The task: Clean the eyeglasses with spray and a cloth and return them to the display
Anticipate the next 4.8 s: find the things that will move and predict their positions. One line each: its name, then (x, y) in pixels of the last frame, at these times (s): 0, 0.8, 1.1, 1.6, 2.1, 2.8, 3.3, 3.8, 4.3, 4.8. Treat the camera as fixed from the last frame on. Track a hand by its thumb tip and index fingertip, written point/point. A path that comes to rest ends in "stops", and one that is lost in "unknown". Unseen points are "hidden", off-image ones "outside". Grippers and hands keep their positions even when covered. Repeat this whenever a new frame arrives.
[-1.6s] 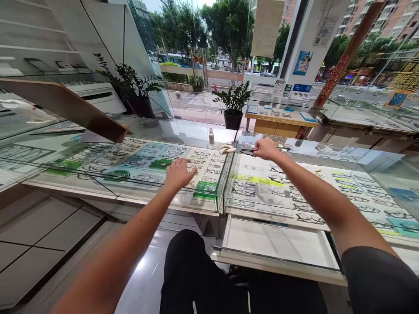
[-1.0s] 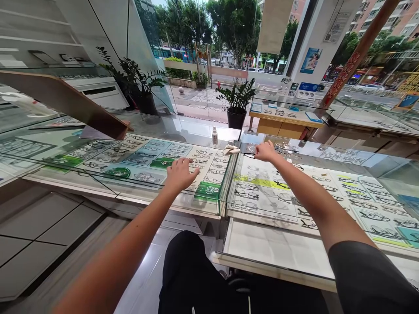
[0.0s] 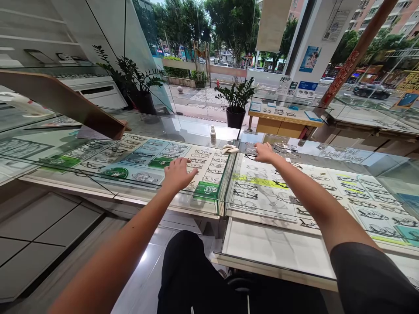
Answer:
thin metal-framed eyeglasses: hidden hidden hidden (245, 186) (245, 186) (243, 182) (246, 184) (248, 250) (250, 167) (251, 154)
right hand: (256, 159)/(254, 149) (256, 157)/(254, 147) (259, 156)/(258, 156) (241, 238)/(243, 244) (250, 185)/(250, 185) (247, 181)/(246, 183) (251, 181)/(250, 184) (259, 250)/(264, 248) (258, 165)/(258, 169) (256, 154)/(255, 158)

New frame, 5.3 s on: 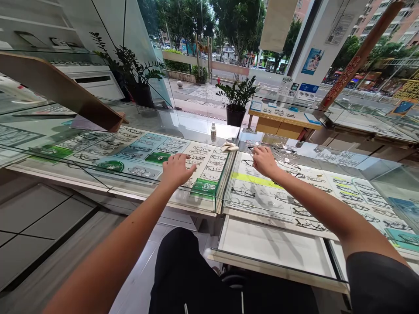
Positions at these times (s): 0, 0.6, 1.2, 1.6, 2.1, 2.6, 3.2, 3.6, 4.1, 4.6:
dark thin-rimmed eyeglasses: (260, 153) (260, 153) (260, 153) (260, 153) (257, 149) (255, 148) (253, 148) (254, 149) (257, 150) (257, 150)
thin metal-framed eyeglasses: (250, 162) (249, 165) (259, 168) stops
right hand: (255, 161)/(254, 164) (251, 163)/(253, 169) (256, 159)/(259, 161) (257, 156)/(257, 158) (260, 149)/(260, 152) (256, 149)/(256, 151) (256, 156)/(256, 158) (260, 152)/(260, 156) (258, 170)/(261, 171) (254, 178)/(257, 181)

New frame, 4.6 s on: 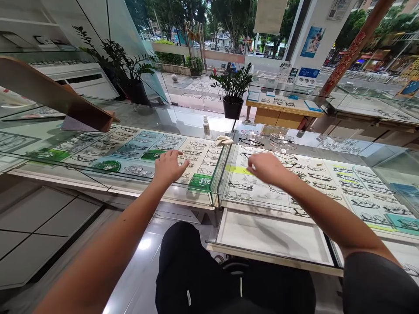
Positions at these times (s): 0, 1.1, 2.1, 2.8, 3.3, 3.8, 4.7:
black-framed eyeglasses: (240, 185) (236, 185) (242, 229) (243, 164) (244, 165) (249, 166) (249, 166)
right hand: (248, 171)/(251, 174) (240, 194)/(241, 192) (256, 238)/(256, 237) (250, 170)/(252, 172) (252, 177)/(252, 178) (252, 185)/(251, 176) (309, 230)/(329, 211)

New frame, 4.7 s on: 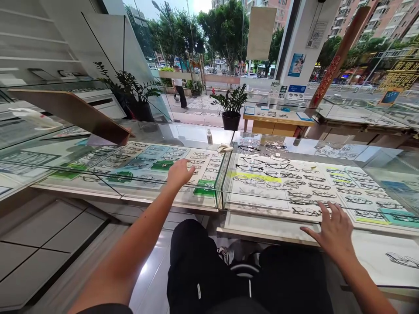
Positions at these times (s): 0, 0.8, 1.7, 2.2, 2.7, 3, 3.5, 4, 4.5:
white display drawer: (275, 227) (277, 218) hidden hidden hidden hidden hidden hidden hidden
white drawer with a pair of glasses: (386, 259) (386, 259) (374, 238) (369, 230) (366, 231) hidden hidden hidden hidden
left hand: (193, 166)/(190, 162) (194, 166)/(189, 162) (193, 166)/(189, 162) (222, 202)/(221, 175) (227, 193)/(225, 177) (272, 181)/(270, 180) (279, 183)/(280, 184) (261, 136)/(257, 139) (253, 135)/(251, 138)
right hand: (304, 221)/(319, 202) (297, 201)/(316, 190) unknown

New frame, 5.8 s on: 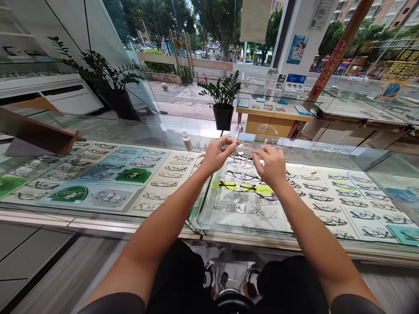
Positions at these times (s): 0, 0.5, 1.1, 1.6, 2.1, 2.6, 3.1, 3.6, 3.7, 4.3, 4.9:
small spray bottle: (187, 141) (187, 141) (183, 137) (207, 141) (226, 149) (227, 151) (230, 156) (223, 146) (209, 134) (184, 139) (184, 140)
clear-framed eyeglasses: (241, 144) (247, 145) (260, 143) (258, 144) (243, 154) (240, 158) (259, 143) (264, 140) (269, 138) stops
left hand: (239, 144)/(236, 147) (244, 150)/(242, 151) (194, 135)/(177, 125) (206, 123)/(211, 140) (230, 136)/(232, 158) (234, 141)/(228, 162) (245, 151)/(230, 168) (232, 140)/(228, 157) (221, 134)/(218, 143) (192, 145)/(187, 140) (206, 158)/(206, 155)
right hand: (254, 154)/(252, 155) (244, 159)/(243, 146) (256, 151)/(252, 150) (255, 149)/(250, 153) (244, 157)/(238, 162) (239, 162)/(232, 167) (255, 149)/(247, 152) (259, 146)/(252, 148) (265, 144)/(257, 145) stops

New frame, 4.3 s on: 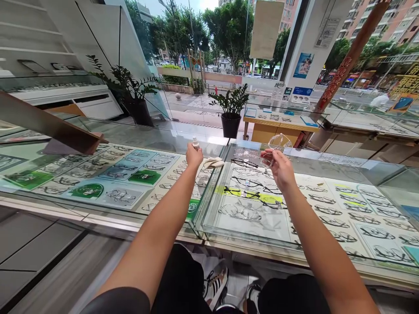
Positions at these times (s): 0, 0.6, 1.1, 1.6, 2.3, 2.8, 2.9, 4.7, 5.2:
beige cleaning cloth: (213, 163) (216, 162) (218, 150) (232, 144) (249, 157) (266, 148) (273, 146) (274, 139) (263, 122)
clear-framed eyeglasses: (276, 147) (275, 146) (274, 148) (254, 163) (251, 163) (270, 146) (275, 144) (270, 144) (260, 138)
left hand: (201, 150)/(197, 146) (213, 164)/(213, 160) (216, 141)/(214, 145) (228, 139)/(219, 144) (246, 146)/(240, 151) (270, 139)/(261, 137) (278, 137)/(264, 131) (279, 131)/(269, 133) (266, 121)/(257, 121)
right hand: (272, 151)/(267, 152) (271, 151)/(265, 152) (268, 151)/(263, 154) (252, 164)/(243, 169) (251, 160)/(245, 166) (268, 155)/(260, 161) (274, 154)/(266, 160) unknown

